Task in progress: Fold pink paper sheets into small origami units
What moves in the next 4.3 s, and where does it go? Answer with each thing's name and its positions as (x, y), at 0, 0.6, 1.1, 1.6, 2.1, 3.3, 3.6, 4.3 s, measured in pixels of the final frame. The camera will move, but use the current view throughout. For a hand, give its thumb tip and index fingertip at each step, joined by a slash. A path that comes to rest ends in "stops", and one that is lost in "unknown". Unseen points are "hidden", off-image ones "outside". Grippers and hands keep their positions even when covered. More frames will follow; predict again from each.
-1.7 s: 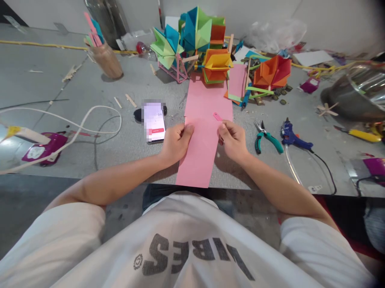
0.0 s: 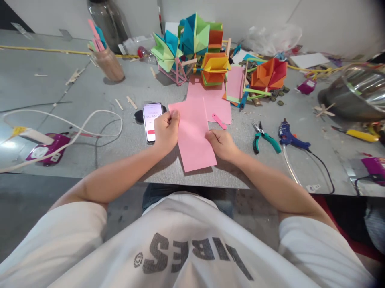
folded pink paper: (193, 134) (186, 122) (182, 117) (198, 132) (202, 131) (202, 133) (203, 135) (204, 140)
left hand: (182, 107)/(171, 128) (170, 97)/(164, 121) (161, 91)/(159, 115) (196, 120)/(190, 118) (197, 133)/(199, 127) (198, 128)/(196, 132) (196, 125)/(196, 123) (188, 133)/(193, 134)
right hand: (203, 131)/(212, 143) (202, 133)/(209, 142) (203, 132)/(214, 145) (203, 131)/(210, 137) (202, 133)/(204, 134) (206, 128)/(209, 130) (209, 127)/(208, 125) (214, 130)/(210, 129)

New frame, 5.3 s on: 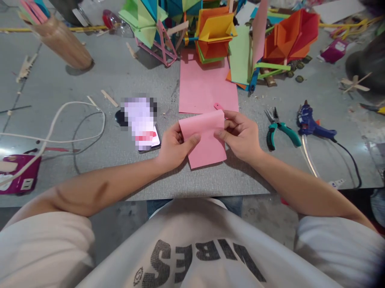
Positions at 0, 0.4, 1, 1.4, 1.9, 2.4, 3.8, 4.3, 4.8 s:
folded pink paper: (203, 138) (202, 136) (215, 140) (208, 149) (206, 160) (205, 159) (203, 154) (204, 150) (203, 147)
left hand: (204, 135)/(195, 128) (203, 135)/(199, 131) (190, 147)/(202, 138) (206, 165)/(215, 133) (206, 176)/(218, 144) (208, 171)/(215, 155) (208, 164)/(215, 148) (207, 159)/(212, 142) (198, 152)/(210, 140)
right hand: (212, 132)/(217, 114) (214, 132)/(216, 129) (227, 128)/(224, 127) (219, 138)/(209, 132) (218, 161)/(210, 155) (212, 169)/(207, 161) (219, 154)/(213, 149) (220, 149)/(216, 149) (215, 148)/(213, 149)

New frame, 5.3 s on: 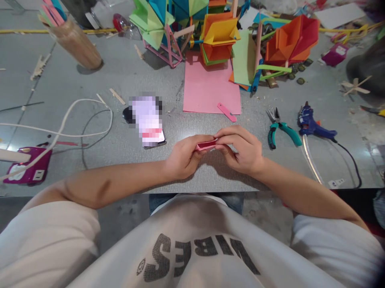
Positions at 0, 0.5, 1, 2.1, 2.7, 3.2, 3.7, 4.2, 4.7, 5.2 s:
folded pink paper: (207, 145) (209, 145) (206, 147) (209, 149) (209, 151) (205, 161) stops
left hand: (205, 154)/(216, 140) (203, 156)/(218, 139) (211, 159)/(216, 142) (200, 161)/(220, 136) (208, 166)/(222, 133) (221, 180)/(217, 169) (223, 173)/(217, 164) (214, 182)/(222, 159) (218, 184)/(217, 154) (213, 166)/(217, 147)
right hand: (215, 147)/(215, 146) (213, 149)/(215, 148) (217, 151)/(217, 150) (217, 152)/(219, 142) (218, 149)/(213, 147) (217, 154)/(216, 158) (220, 162)/(218, 158) (217, 161)/(218, 155) (222, 158)/(212, 157) (218, 149)/(213, 152)

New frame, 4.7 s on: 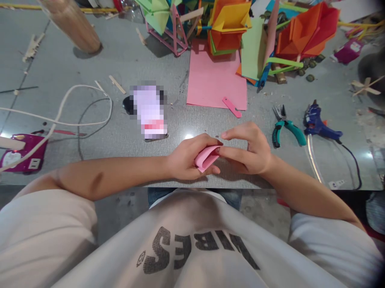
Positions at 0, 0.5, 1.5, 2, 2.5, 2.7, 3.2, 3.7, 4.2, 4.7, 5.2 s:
folded pink paper: (208, 158) (209, 155) (209, 149) (209, 154) (209, 158) (209, 158) (214, 149) (215, 147) (217, 146) (214, 146) (213, 144)
left hand: (221, 180)/(222, 150) (216, 162)/(222, 142) (219, 158)/(218, 141) (220, 167)/(221, 146) (217, 177)/(224, 151) (216, 180)/(225, 152) (215, 168)/(217, 148) (210, 144)/(214, 142) (209, 143)/(213, 136) stops
right hand: (226, 154)/(217, 153) (222, 144)/(218, 148) (222, 144)/(223, 143) (223, 146)/(218, 148) (219, 153)/(217, 149) (218, 153)/(218, 150) (224, 145)/(224, 145) (228, 144)/(229, 147) (232, 144)/(235, 147) (218, 145)/(223, 147) (220, 145)/(223, 147)

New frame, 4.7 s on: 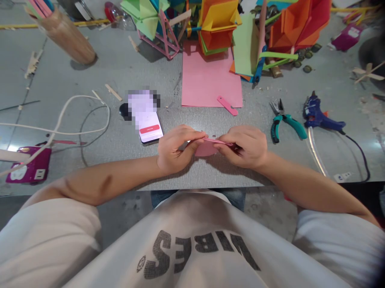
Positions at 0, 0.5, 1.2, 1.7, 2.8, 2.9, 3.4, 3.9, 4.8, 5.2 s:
folded pink paper: (209, 146) (209, 144) (208, 148) (209, 148) (208, 147) (208, 147) (208, 149) (211, 153) (217, 147) (218, 153)
left hand: (204, 140)/(210, 136) (204, 141)/(208, 135) (200, 140)/(202, 141) (201, 140)/(205, 135) (206, 144)/(210, 137) (204, 142)/(210, 137) (205, 143)/(210, 144) (209, 152)/(212, 151) (210, 143)/(207, 138) (206, 144)/(201, 151)
right hand: (214, 145)/(218, 147) (215, 144)/(218, 147) (218, 143)/(219, 145) (221, 137)/(224, 143) (212, 144)/(214, 142) (212, 143)/(216, 144) (210, 145)/(213, 144) (215, 153)/(218, 155) (226, 138)/(229, 139) (220, 139)/(224, 145)

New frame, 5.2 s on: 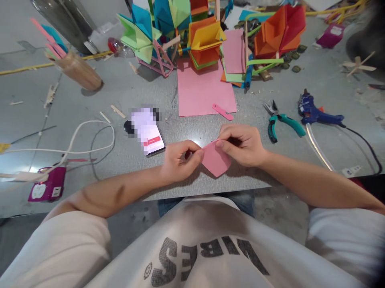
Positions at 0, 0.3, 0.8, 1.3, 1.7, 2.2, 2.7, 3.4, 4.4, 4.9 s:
folded pink paper: (215, 158) (218, 172) (211, 163) (200, 127) (208, 132) (204, 126) (203, 128) (205, 138) (209, 149) (206, 132)
left hand: (203, 150)/(200, 157) (214, 160)/(200, 168) (200, 147)/(190, 158) (181, 123)/(178, 139) (214, 153)/(207, 159) (217, 150)/(208, 153) (212, 153)/(204, 157) (205, 144)/(206, 137) (206, 151)/(214, 150) (211, 146)/(200, 155)
right hand: (215, 145)/(220, 149) (208, 159)/(219, 161) (213, 148)/(220, 155) (216, 124)/(214, 129) (214, 126)/(223, 130) (200, 149)/(207, 152) (219, 112)/(225, 128) (207, 145)/(214, 146) (213, 148)/(216, 152) (214, 131)/(227, 143)

